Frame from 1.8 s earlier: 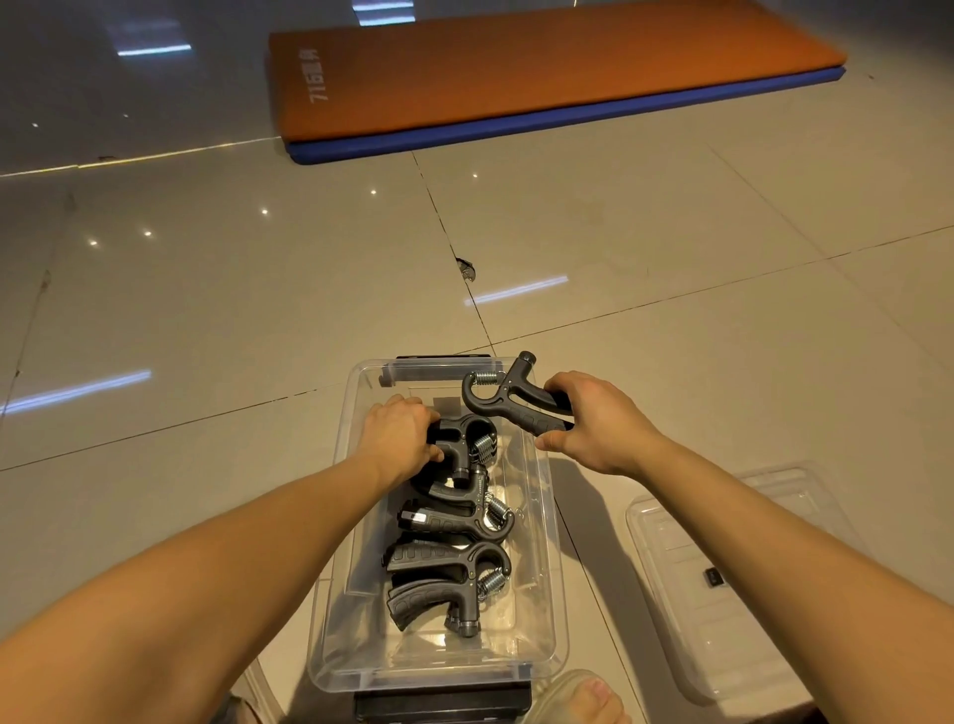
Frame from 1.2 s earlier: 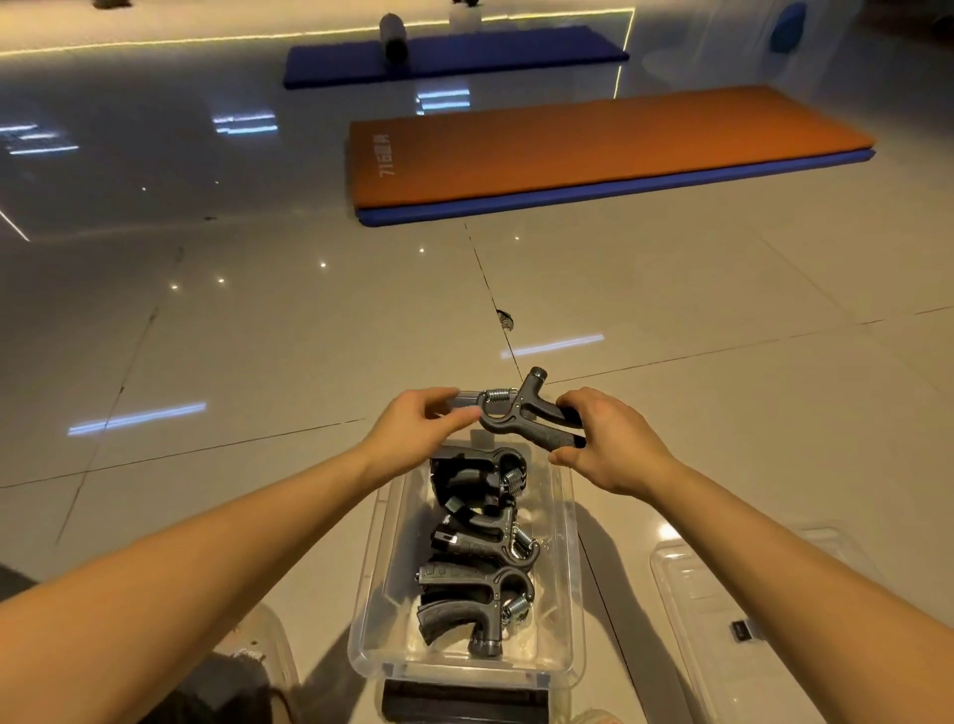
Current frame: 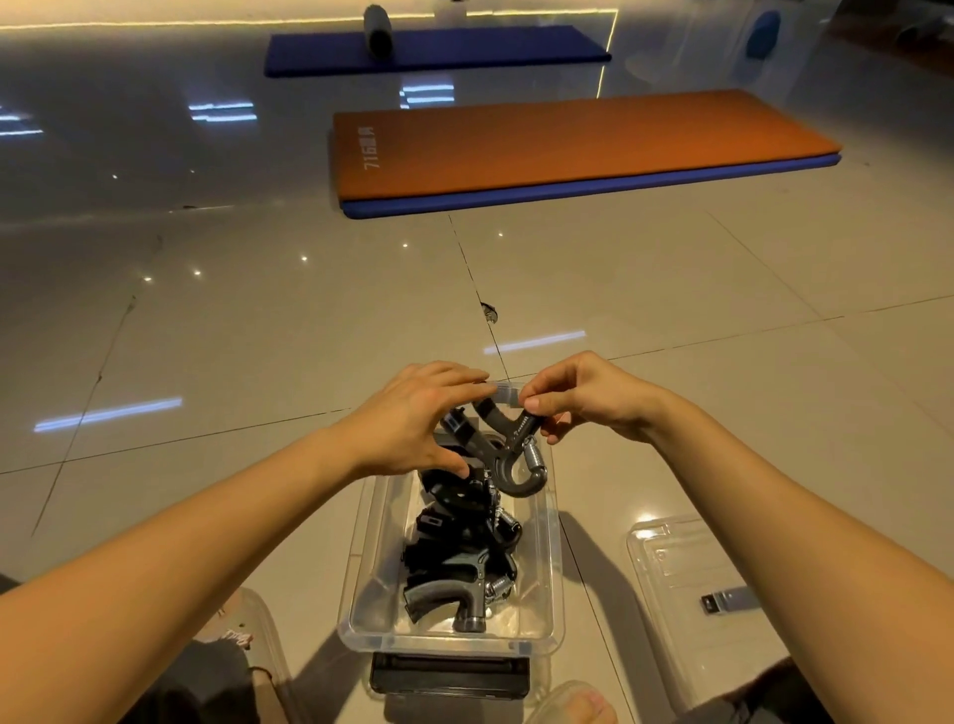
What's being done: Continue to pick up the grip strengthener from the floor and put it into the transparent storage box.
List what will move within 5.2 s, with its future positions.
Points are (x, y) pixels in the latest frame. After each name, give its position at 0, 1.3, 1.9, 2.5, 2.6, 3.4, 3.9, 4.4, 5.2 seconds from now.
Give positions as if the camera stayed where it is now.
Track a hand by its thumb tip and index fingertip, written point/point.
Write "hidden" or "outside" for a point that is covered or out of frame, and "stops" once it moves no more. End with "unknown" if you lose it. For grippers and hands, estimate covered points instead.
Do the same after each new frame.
black grip strengthener: (496, 443) (474, 514) (474, 513) (463, 524) stops
left hand: (474, 462)/(498, 379) (468, 531)/(466, 477) (464, 528)/(466, 478) (311, 507)/(310, 469) (185, 560)/(186, 510) unknown
right hand: (528, 408)/(522, 408) (534, 480)/(540, 401) (535, 481)/(542, 401) (345, 476)/(354, 418) (205, 512)/(220, 443) unknown

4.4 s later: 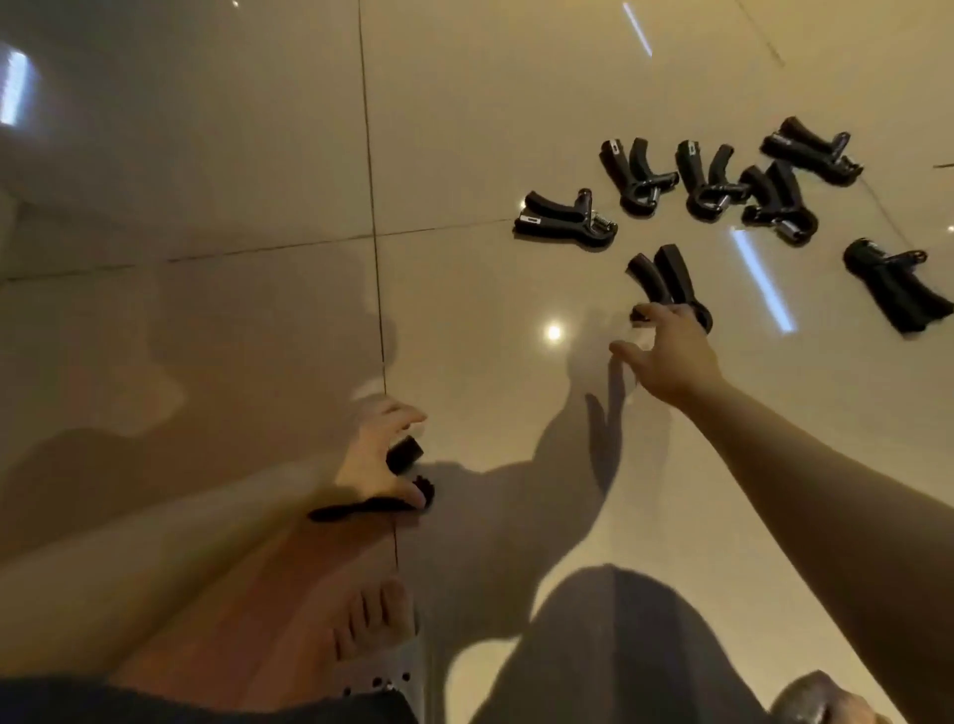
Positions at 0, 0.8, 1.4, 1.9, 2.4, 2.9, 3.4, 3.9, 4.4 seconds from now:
black grip strengthener: (382, 481) (425, 401) (488, 405) hidden hidden hidden hidden hidden hidden
black grip strengthener: (669, 291) (620, 315) (644, 381) hidden hidden hidden hidden hidden hidden
left hand: (435, 504)/(427, 419) (478, 429)/(461, 382) (531, 454)/(521, 371) unknown
right hand: (611, 343)/(638, 310) (596, 325)/(637, 308) (618, 386)/(651, 345) unknown

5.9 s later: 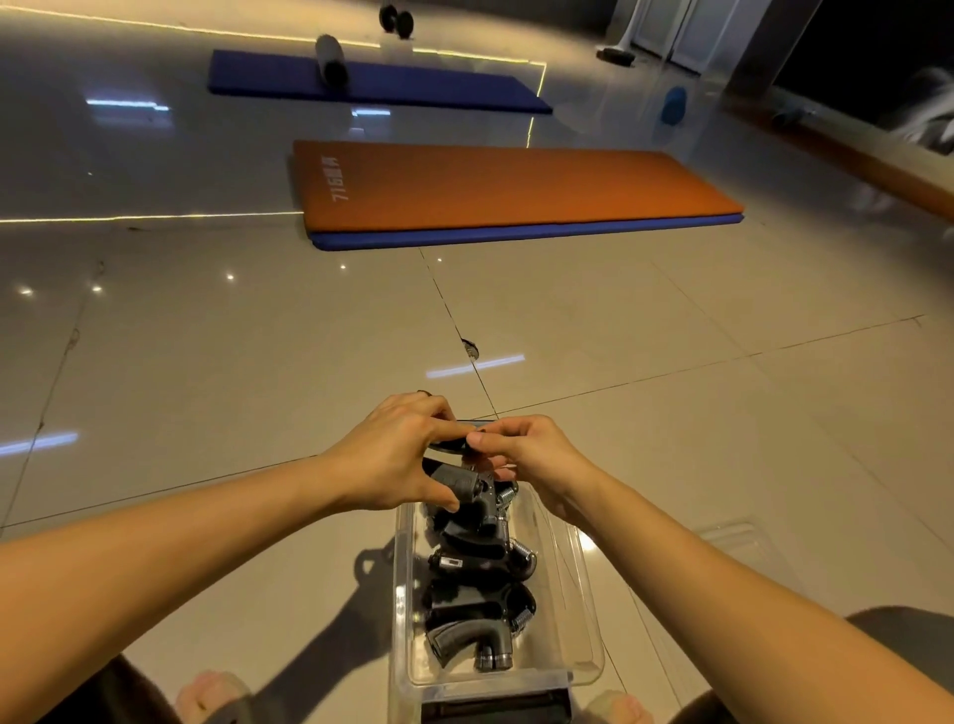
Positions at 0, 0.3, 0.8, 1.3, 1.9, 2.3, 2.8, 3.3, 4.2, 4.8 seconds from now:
black grip strengthener: (444, 463) (458, 421) (457, 408) (471, 419) (486, 456) (501, 493) (495, 542) (496, 549) (494, 551) hidden
left hand: (468, 497)/(485, 426) (461, 434)/(427, 350) (413, 390)/(417, 377) (457, 415)/(456, 394) (466, 500)/(488, 399) (488, 513)/(499, 452) (494, 560)/(491, 513) (498, 575)/(489, 521) (488, 548)/(476, 501) outside
right hand: (469, 439)/(469, 442) (511, 430)/(507, 431) (509, 430)/(505, 423) (511, 392)/(508, 412) (519, 414)/(513, 430) (529, 443)/(522, 454) (559, 523)/(560, 467) (556, 520)/(559, 463) (528, 523)/(552, 456) outside

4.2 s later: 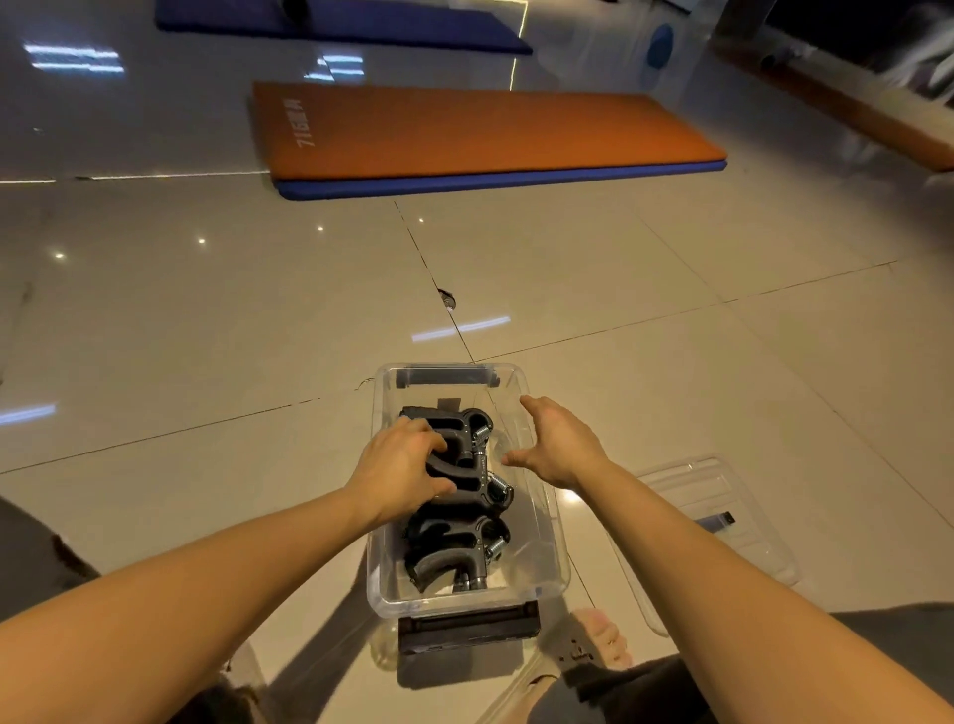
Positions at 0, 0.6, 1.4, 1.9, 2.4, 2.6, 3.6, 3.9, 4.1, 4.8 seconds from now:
black grip strengthener: hidden outside outside outside outside outside outside outside outside (430, 591)
left hand: (459, 481)/(447, 438) outside unknown
right hand: (497, 455)/(521, 392) outside unknown

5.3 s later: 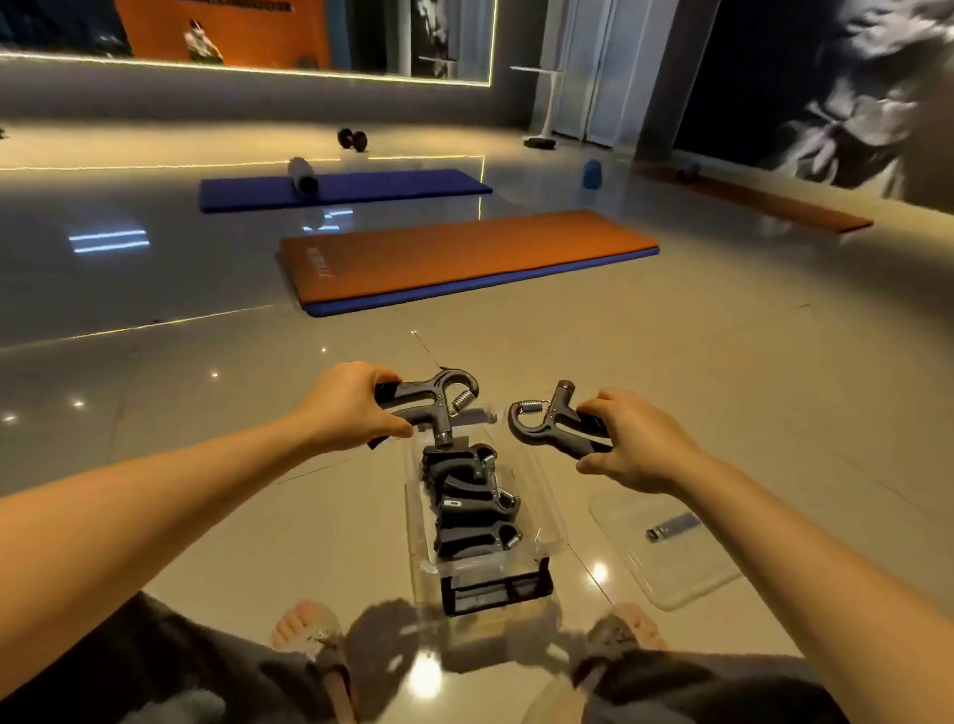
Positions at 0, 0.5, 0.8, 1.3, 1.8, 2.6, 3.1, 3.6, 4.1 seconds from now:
black grip strengthener: (425, 403) (464, 420) (465, 439) (466, 450) (465, 449) stops
black grip strengthener: (559, 424) (540, 441) (540, 441) (533, 457) (518, 449) (520, 430) (495, 373) (481, 404) (498, 401)
left hand: (417, 424)/(408, 386) (456, 439)/(445, 407) (462, 450)/(448, 426) (461, 459)/(448, 440) (464, 458)/(447, 442) (479, 414)/(469, 421) (473, 352)/(475, 348) (495, 369)/(507, 368) (496, 423)/(491, 388)
right hand: (570, 460)/(574, 410) (545, 469)/(554, 439) (545, 466)/(552, 436) (539, 481)/(545, 448) (526, 471)/(530, 436) (525, 455)/(534, 424) (492, 377)/(514, 371) (508, 370)/(507, 376) (535, 391)/(532, 398)

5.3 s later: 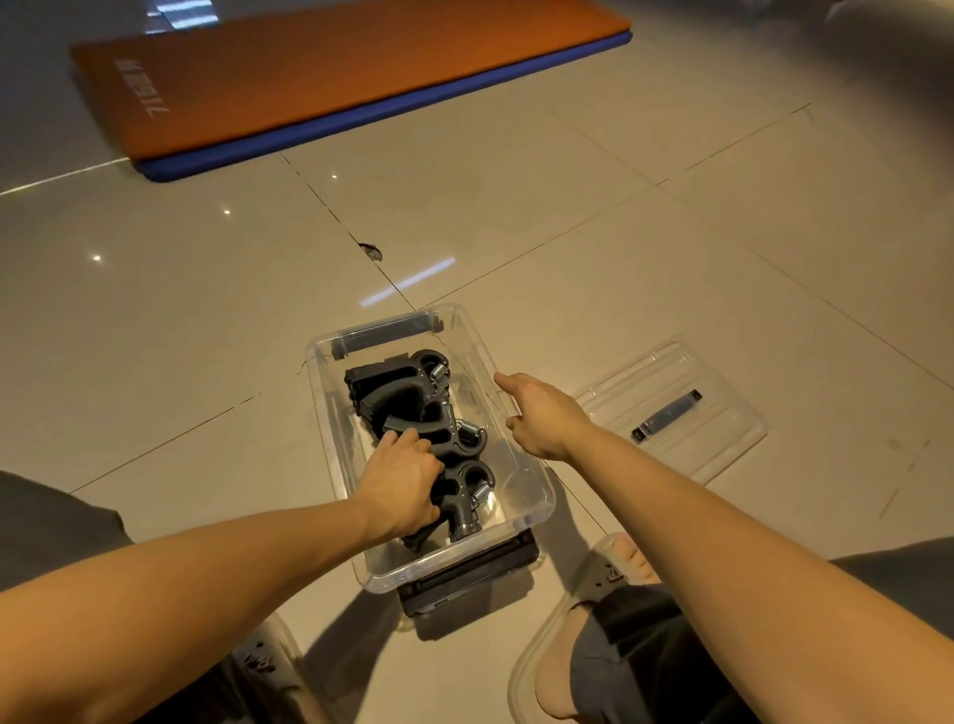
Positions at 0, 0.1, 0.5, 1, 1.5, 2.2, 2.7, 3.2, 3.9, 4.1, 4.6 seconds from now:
left hand: (443, 504)/(437, 475) (444, 505)/(439, 472) (456, 506)/(439, 470) (454, 511)/(439, 462) (425, 463)/(401, 431) outside unknown
right hand: (515, 418)/(497, 370) (516, 417)/(498, 371) (514, 416)/(498, 369) (509, 418)/(498, 370) (499, 406)/(499, 371) outside unknown

